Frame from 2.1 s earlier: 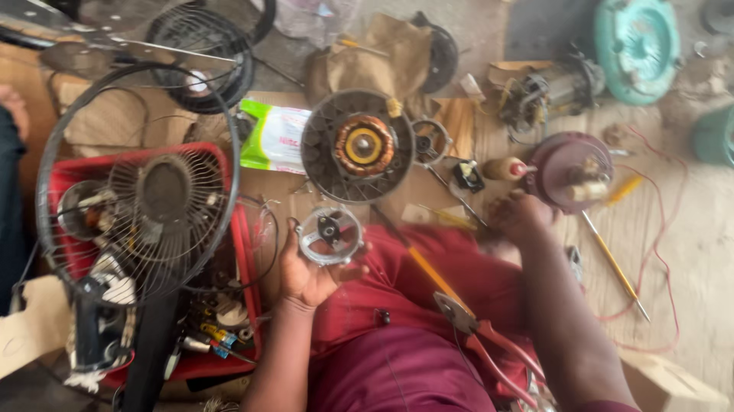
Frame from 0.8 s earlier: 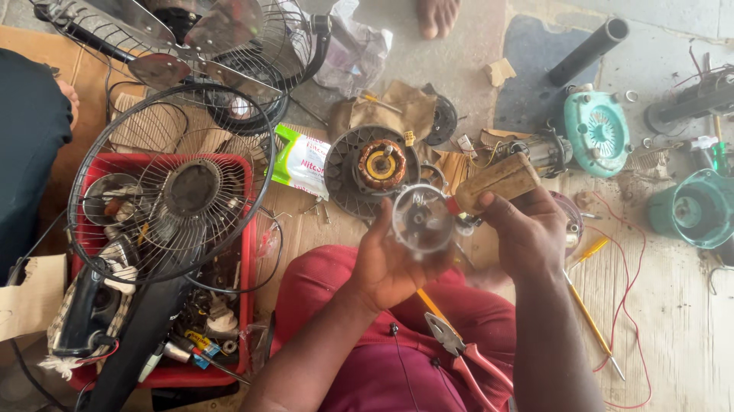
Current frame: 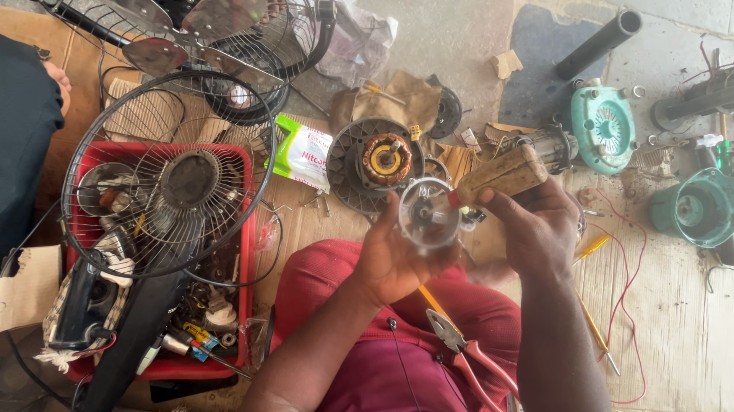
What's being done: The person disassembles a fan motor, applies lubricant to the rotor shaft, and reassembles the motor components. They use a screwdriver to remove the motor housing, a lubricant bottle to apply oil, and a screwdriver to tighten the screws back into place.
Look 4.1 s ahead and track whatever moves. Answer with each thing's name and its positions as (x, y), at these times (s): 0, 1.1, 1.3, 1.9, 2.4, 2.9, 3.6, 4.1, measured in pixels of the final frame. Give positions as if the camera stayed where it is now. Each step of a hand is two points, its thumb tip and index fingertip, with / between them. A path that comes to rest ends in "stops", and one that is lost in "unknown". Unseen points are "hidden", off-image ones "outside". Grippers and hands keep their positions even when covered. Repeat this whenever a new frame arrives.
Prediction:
silver metal motor end cover: (429, 212) (433, 211) (432, 211) (436, 211) (411, 228) (348, 194) (309, 190) (286, 195)
oil bottle with red cap: (500, 176) (500, 177) (501, 177) (509, 177) (524, 198) (521, 205) (514, 211) (512, 209)
left hand: (388, 194)/(435, 202) (392, 195)/(437, 202) (392, 195)/(435, 202) (397, 198)/(432, 203) (411, 256)/(380, 199) (371, 229)/(293, 157) (324, 199)/(284, 178) (301, 194)/(269, 187)
right hand: (489, 193)/(499, 169) (487, 193)/(500, 166) (487, 194)/(500, 168) (496, 192)/(505, 172) (544, 201)/(525, 193) (542, 209)/(517, 202) (536, 211)/(511, 207) (530, 209)/(508, 206)

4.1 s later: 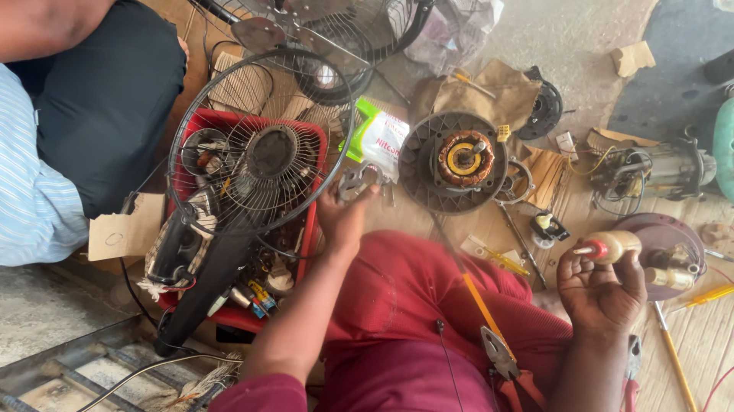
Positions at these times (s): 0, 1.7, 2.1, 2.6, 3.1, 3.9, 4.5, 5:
silver metal motor end cover: (360, 185) (388, 172) stops
oil bottle with red cap: (609, 246) hidden (597, 270) (609, 180) (573, 133) (572, 126) (577, 97) (597, 75)
fan motor with copper windings and shaft: (466, 158) (450, 154) (467, 174) (474, 144) (478, 143) stops
left hand: (375, 188)/(345, 174) (451, 202)/(410, 129) (477, 199)/(460, 137) (482, 195)/(475, 111) (482, 192)/(469, 106) (481, 190)/(466, 107) (483, 196)/(466, 106) (486, 201)/(460, 109)

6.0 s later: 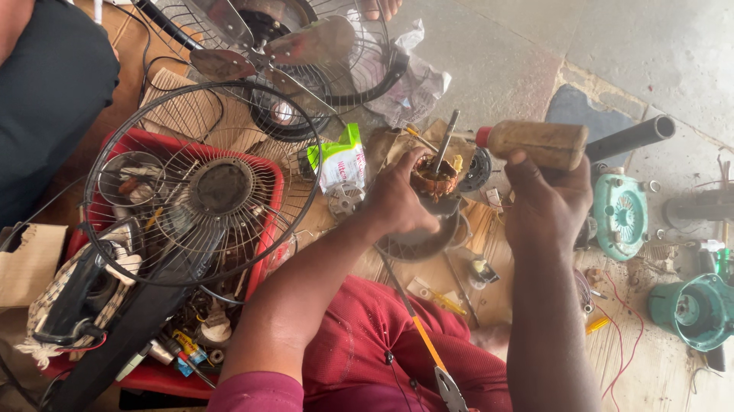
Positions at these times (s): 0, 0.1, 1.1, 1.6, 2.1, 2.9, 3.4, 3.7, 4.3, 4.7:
silver metal motor end cover: (345, 199) (345, 199) (345, 199) (345, 199) (345, 199) (345, 199) (345, 199) (345, 199) (345, 214) (340, 217)
oil bottle with red cap: (534, 143) (528, 152) (535, 201) (530, 222) (518, 220) (535, 223) (514, 225) (530, 216) (531, 254) (526, 249)
fan motor with copper windings and shaft: (435, 177) (435, 178) (422, 212) (425, 209) (425, 216) (423, 217) (423, 216) (439, 203) stops
left hand: (438, 230)/(419, 146) (438, 230)/(419, 147) (422, 233)/(423, 173) (432, 219)/(406, 179) (412, 237)/(419, 182) (408, 240)/(418, 184) (405, 242)/(412, 180) (344, 239)/(333, 218) (340, 228)/(334, 219) (329, 225)/(330, 220)
right hand: (519, 155)/(543, 137) (515, 164)/(537, 145) (540, 209)/(530, 201) (525, 231)/(520, 218) (501, 230)/(507, 214) (521, 232)/(522, 215) (505, 231)/(509, 214) (542, 224)/(518, 220) (535, 265)/(525, 256) (535, 272)/(507, 268)

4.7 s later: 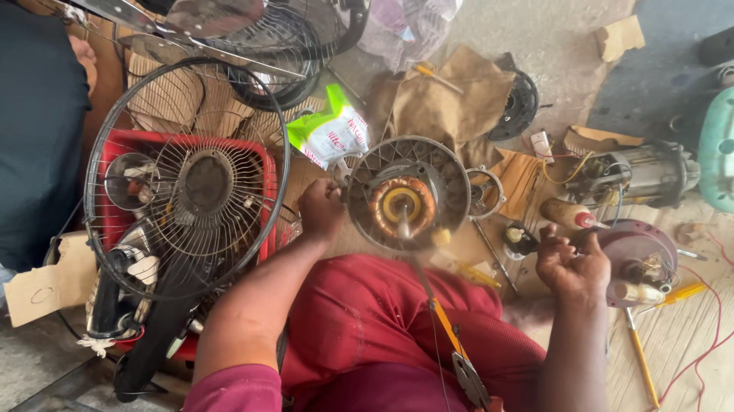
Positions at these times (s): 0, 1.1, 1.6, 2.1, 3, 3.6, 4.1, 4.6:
silver metal motor end cover: (342, 183) (314, 222) (219, 289) (170, 344) (290, 331) (274, 255) (205, 224) (193, 226)
fan motor with copper windings and shaft: (403, 206) (403, 198) (431, 174) (434, 193) (431, 179) (431, 179) (452, 195) (464, 195)
left hand: (336, 189)/(336, 184) (327, 220)/(322, 213) (287, 266)/(278, 250) (272, 271)/(259, 249) (297, 261)/(284, 237) (283, 243)/(269, 221) (279, 248)/(267, 229) (283, 247)/(272, 227)
right hand: (594, 230)/(556, 225) (381, 224)/(454, 177) (426, 219)/(463, 153) (421, 231)/(454, 161) (504, 200)/(499, 186) (400, 234)/(482, 203) (447, 224)/(453, 155) (448, 242)/(489, 160)

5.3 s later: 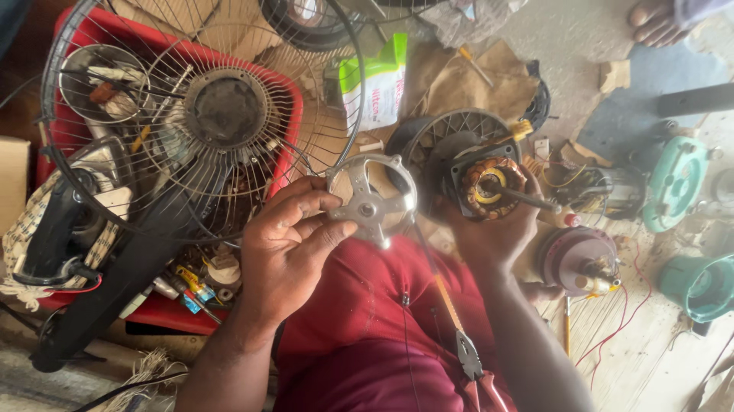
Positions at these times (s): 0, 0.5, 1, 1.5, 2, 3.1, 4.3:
silver metal motor end cover: (372, 199) (361, 196) (363, 198) (415, 206) (559, 224) (527, 202) (488, 191)
fan motor with copper windings and shaft: (491, 185) (565, 205) (535, 190) (473, 177) (474, 165) (462, 175) (462, 175)
left hand: (347, 225)/(339, 201) (336, 227)/(328, 202) (336, 227)/(328, 200) (382, 237)/(378, 209) (524, 240)/(529, 206) (509, 206)/(503, 183) (469, 185)/(458, 170)
right hand: (445, 198)/(519, 168) (600, 237)/(567, 177) (520, 212)/(559, 170) (455, 183)/(495, 182) (478, 237)/(503, 211) (577, 219)/(569, 196) (519, 205)/(520, 186)

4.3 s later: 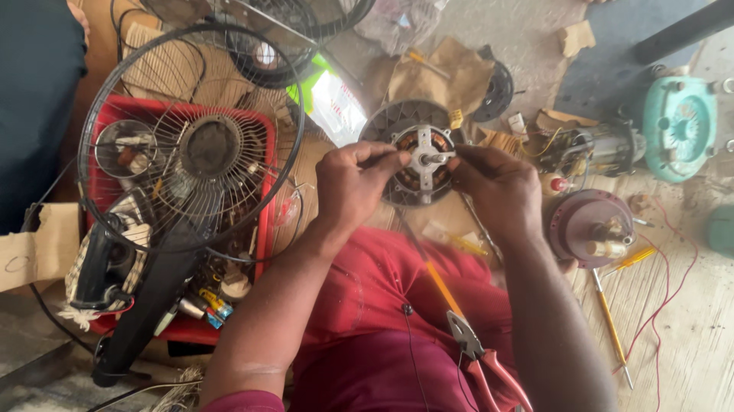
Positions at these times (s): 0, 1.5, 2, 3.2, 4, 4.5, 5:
silver metal motor end cover: (425, 159) (453, 171) (422, 156) (417, 154) (423, 156) (409, 170) (401, 161)
fan motor with copper windings and shaft: (422, 165) (422, 165) (422, 165) (422, 165) (422, 165) (401, 169) (403, 159)
large red-handled pliers: (481, 357) (513, 390) (503, 252) (447, 268) outside (473, 411) (473, 411)
left hand: (405, 158)/(396, 149) (438, 160)/(430, 135) (409, 148)/(400, 122) (404, 145)/(397, 121) (411, 152)/(390, 123) (428, 172)/(394, 135) (413, 164)/(383, 128)
right hand: (453, 163)/(456, 148) outside (502, 278)/(511, 219) (445, 270)/(466, 228) (502, 388)/(484, 359) (481, 200)/(429, 229) (431, 157)/(400, 153)

